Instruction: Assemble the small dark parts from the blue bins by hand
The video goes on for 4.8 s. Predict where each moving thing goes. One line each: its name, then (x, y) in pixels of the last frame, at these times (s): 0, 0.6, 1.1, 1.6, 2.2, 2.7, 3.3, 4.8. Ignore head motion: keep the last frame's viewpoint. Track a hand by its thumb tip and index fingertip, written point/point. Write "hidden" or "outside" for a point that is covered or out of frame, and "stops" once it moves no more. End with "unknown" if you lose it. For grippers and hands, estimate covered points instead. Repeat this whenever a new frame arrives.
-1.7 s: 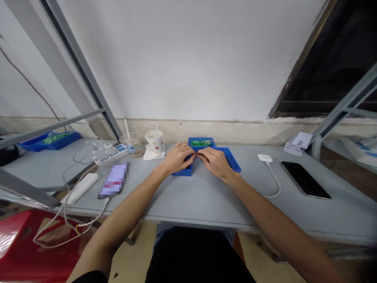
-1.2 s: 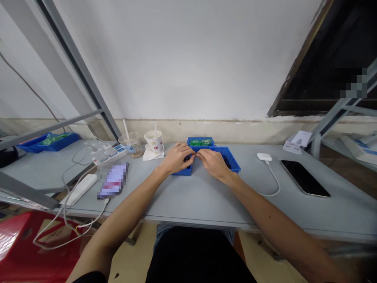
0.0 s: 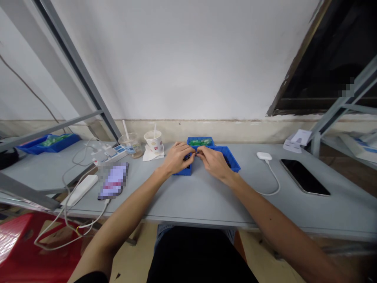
left hand: (194, 154)/(195, 155) (193, 153)/(194, 154) (179, 144)/(178, 148) (181, 143)/(181, 146) (184, 145)/(185, 148) (185, 147)/(186, 149) (188, 151)/(190, 150) (194, 156)/(196, 157)

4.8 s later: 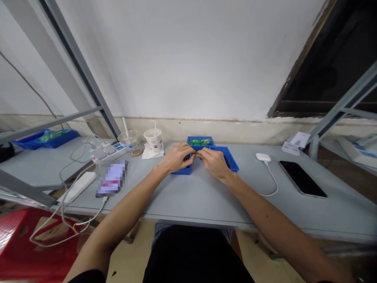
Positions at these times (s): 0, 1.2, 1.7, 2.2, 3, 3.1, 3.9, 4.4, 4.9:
left hand: (194, 155)/(196, 156) (194, 156)/(195, 158) (183, 148)/(182, 151) (183, 146)/(184, 148) (195, 156)/(195, 156) stops

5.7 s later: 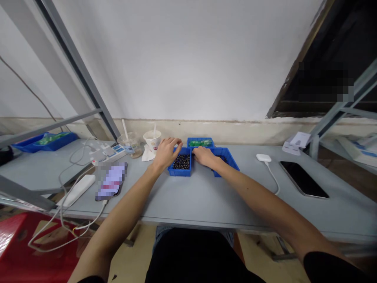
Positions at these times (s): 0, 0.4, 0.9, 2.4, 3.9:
left hand: (182, 144)/(182, 144) (189, 149)/(190, 149) (191, 152)/(192, 151) (193, 156)/(195, 157) (194, 156)/(197, 156)

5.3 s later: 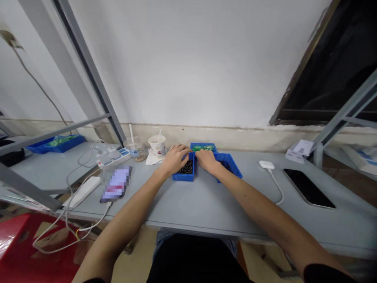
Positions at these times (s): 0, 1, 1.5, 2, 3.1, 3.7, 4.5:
left hand: (189, 154)/(192, 152) (192, 157)/(195, 154) (199, 161)/(197, 159) (197, 159)/(197, 158) (198, 159)/(199, 158) (197, 157)/(197, 157) (187, 154)/(185, 154)
right hand: (200, 158)/(197, 157) (200, 156)/(198, 156) (201, 159)/(198, 161) (199, 161)/(196, 159) (201, 158)/(197, 158) (200, 157)/(199, 160) (207, 156)/(204, 158)

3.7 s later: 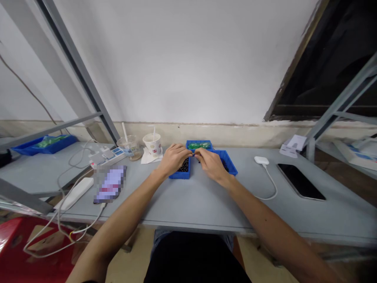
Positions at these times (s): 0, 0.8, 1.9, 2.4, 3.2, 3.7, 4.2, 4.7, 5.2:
left hand: (192, 155)/(192, 154) (182, 152)/(181, 152) (184, 152)/(186, 150) (192, 159)/(194, 158) (193, 158)/(193, 156) stops

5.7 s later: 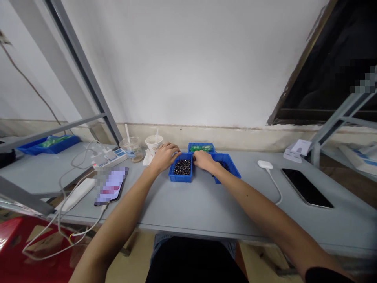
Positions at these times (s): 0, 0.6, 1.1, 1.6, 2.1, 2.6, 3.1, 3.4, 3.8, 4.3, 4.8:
small dark parts: hidden hidden (204, 161) (196, 159) stops
left hand: (182, 153)/(180, 153) (189, 158)/(191, 157) (195, 160)/(193, 162) stops
right hand: (196, 162)/(195, 161) (195, 171)/(195, 167) (197, 160)/(198, 165) stops

